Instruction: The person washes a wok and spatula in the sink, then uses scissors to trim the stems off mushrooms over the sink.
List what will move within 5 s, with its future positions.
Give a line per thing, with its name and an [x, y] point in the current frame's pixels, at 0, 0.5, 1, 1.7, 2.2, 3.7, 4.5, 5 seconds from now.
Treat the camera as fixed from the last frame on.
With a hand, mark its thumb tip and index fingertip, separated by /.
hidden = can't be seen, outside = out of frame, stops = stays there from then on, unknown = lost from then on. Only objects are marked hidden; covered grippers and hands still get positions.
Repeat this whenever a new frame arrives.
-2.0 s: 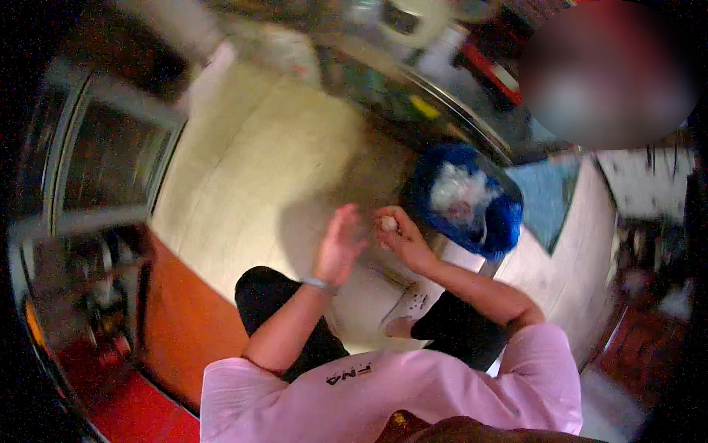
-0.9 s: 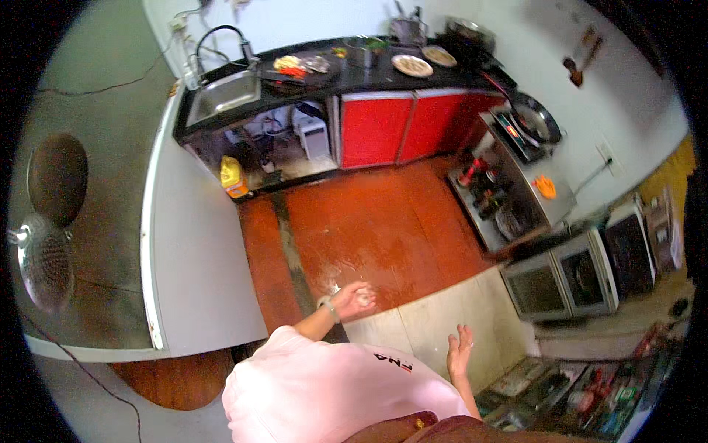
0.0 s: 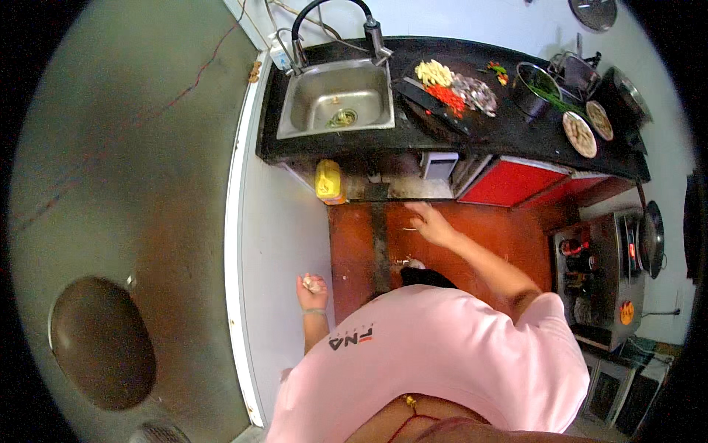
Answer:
garlic cloves: [312, 285] [294, 204] [306, 121] [315, 101] [314, 127] [348, 99] [315, 106] [307, 101]
red-handled kitchen scissors: hidden outside outside outside outside [399, 42] [349, 104] [331, 108]
left hand: [298, 277]/[305, 277] [280, 197]/[287, 196] [299, 114]/[305, 112] [304, 97]/[313, 95] [310, 113]/[316, 115] [341, 88]/[352, 92] [318, 103]/[319, 101] [300, 91]/[313, 93]
right hand: [413, 221]/[408, 205] [371, 85]/[372, 69] [310, 89]/[306, 91] [381, 64]/[384, 66] outside [418, 45]/[408, 47] [352, 113]/[344, 112] [333, 121]/[337, 107]

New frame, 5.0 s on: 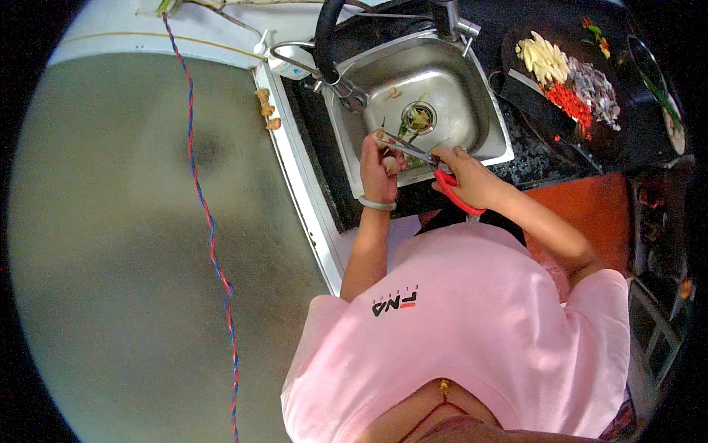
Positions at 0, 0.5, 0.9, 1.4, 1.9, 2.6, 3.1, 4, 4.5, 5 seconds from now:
garlic cloves: [385, 152] [376, 143] [375, 140] [377, 138] [377, 128] [377, 132] [384, 132] [392, 130] [390, 133] [395, 128]
red-handled kitchen scissors: [434, 166] [424, 171] [420, 169] [418, 166] [417, 159] [422, 162] [421, 159] [432, 151] stops
left hand: [366, 138]/[386, 132] [352, 137]/[380, 142] [350, 133]/[377, 140] [357, 130]/[381, 140] [357, 116]/[380, 127] [359, 120]/[381, 129] [369, 115]/[383, 123] [378, 121]/[383, 122] [381, 127]/[387, 121] [384, 126]/[390, 119]
right hand: [441, 183]/[438, 154] [431, 187]/[424, 157] [429, 184]/[426, 157] [429, 176]/[430, 169] [422, 172]/[424, 160] [433, 175]/[433, 164] [425, 166]/[426, 163] [431, 164]/[440, 138] [430, 170]/[438, 156] [432, 167]/[442, 144]

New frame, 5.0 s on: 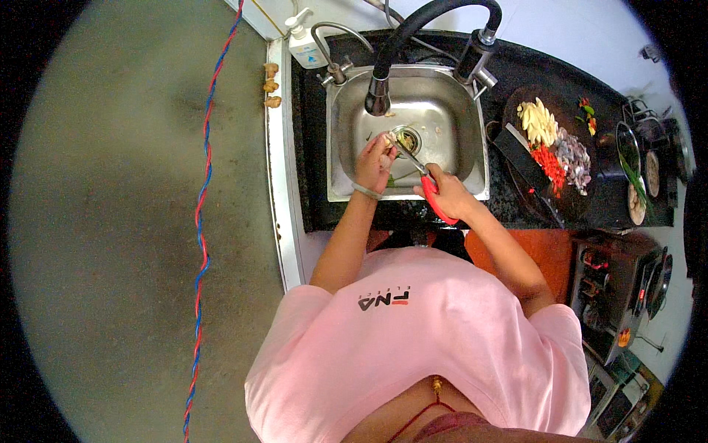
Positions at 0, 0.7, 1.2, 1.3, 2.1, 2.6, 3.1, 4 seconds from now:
garlic cloves: [389, 144] [386, 148] [382, 144] [379, 143] [380, 144] [386, 148] [383, 141] [375, 147]
red-handled kitchen scissors: [425, 175] [423, 178] [431, 167] [430, 169] [423, 177] [423, 178] [423, 173] [448, 126]
left hand: [380, 138]/[387, 134] [379, 142]/[386, 137] [376, 139]/[382, 131] [374, 138]/[378, 129] [378, 137]/[381, 138] [378, 140]/[384, 142] [375, 134]/[379, 134] [372, 138]/[373, 137]
right hand: [417, 189]/[429, 171] [417, 191]/[427, 182] [419, 176]/[429, 178] [420, 177]/[434, 173] [415, 189]/[425, 174] [418, 184]/[425, 193] [415, 185]/[429, 169] [449, 130]/[451, 114]

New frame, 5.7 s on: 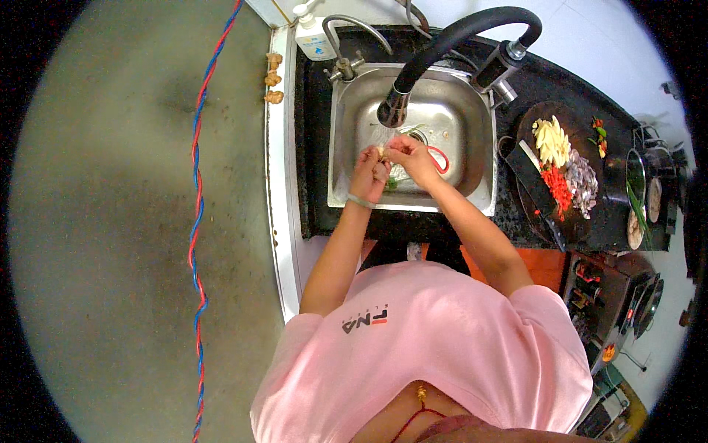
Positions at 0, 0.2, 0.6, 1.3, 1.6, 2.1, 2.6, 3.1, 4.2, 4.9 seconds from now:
red-handled kitchen scissors: [428, 156] [428, 156] [428, 156] [428, 156] [417, 153] [415, 159] [422, 186] [417, 193] [425, 187] [424, 189]
right hand: [392, 147]/[391, 149] [389, 152]/[389, 154] [396, 152]/[395, 150] [404, 151]/[403, 148] [422, 165]/[426, 143] [417, 172]/[417, 159] [419, 201]/[425, 179] [411, 205]/[417, 190] [414, 200]/[427, 182] [414, 201]/[428, 182]

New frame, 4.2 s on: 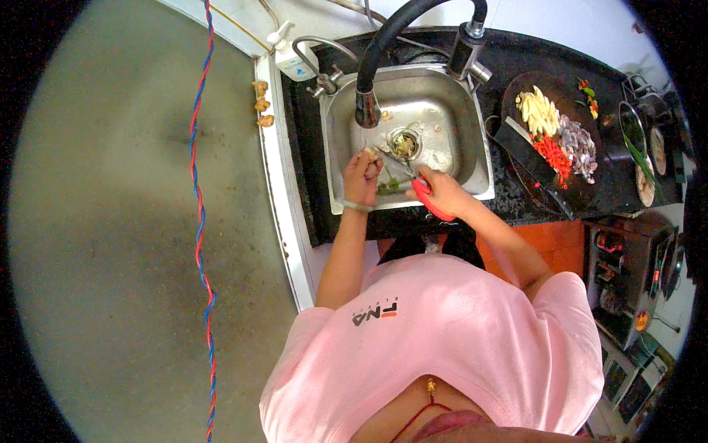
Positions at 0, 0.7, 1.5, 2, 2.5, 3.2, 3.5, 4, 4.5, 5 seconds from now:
garlic cloves: [371, 158] [367, 158] [363, 158] [376, 158] [377, 152] [383, 151] stops
red-handled kitchen scissors: [416, 179] [414, 182] [417, 149] [442, 147] stops
left hand: [366, 152]/[370, 150] [360, 155]/[366, 151] [364, 159]/[362, 151] [375, 157]/[376, 151] [378, 155]/[373, 151] [382, 154]/[381, 147] [382, 154]/[379, 144] [383, 153]/[379, 145] [386, 154]/[382, 146] [380, 155]/[379, 148]
right hand: [410, 195]/[421, 176] [410, 196]/[422, 176] [416, 159]/[419, 152] [381, 145]/[380, 147] [386, 152]/[389, 149] [403, 133]/[407, 138] [393, 148]/[394, 147] [395, 149]/[393, 146] [396, 149]/[398, 148] [402, 145]/[409, 150]

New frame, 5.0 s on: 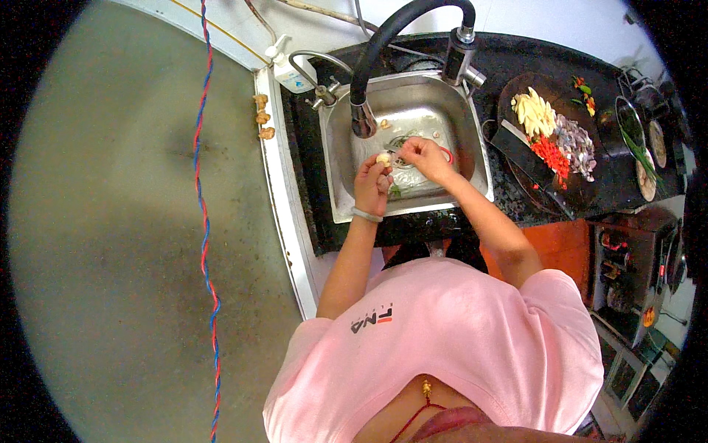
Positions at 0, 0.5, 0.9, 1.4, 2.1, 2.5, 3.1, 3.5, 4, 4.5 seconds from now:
right hand: [401, 153]/[408, 158] [396, 165]/[402, 164] [402, 153]/[404, 157] [407, 149]/[411, 140] [404, 146]/[406, 147] [397, 159]/[397, 159] [394, 167]/[397, 165] [393, 158]/[396, 156] [392, 161]/[390, 160] [391, 160]/[390, 158]

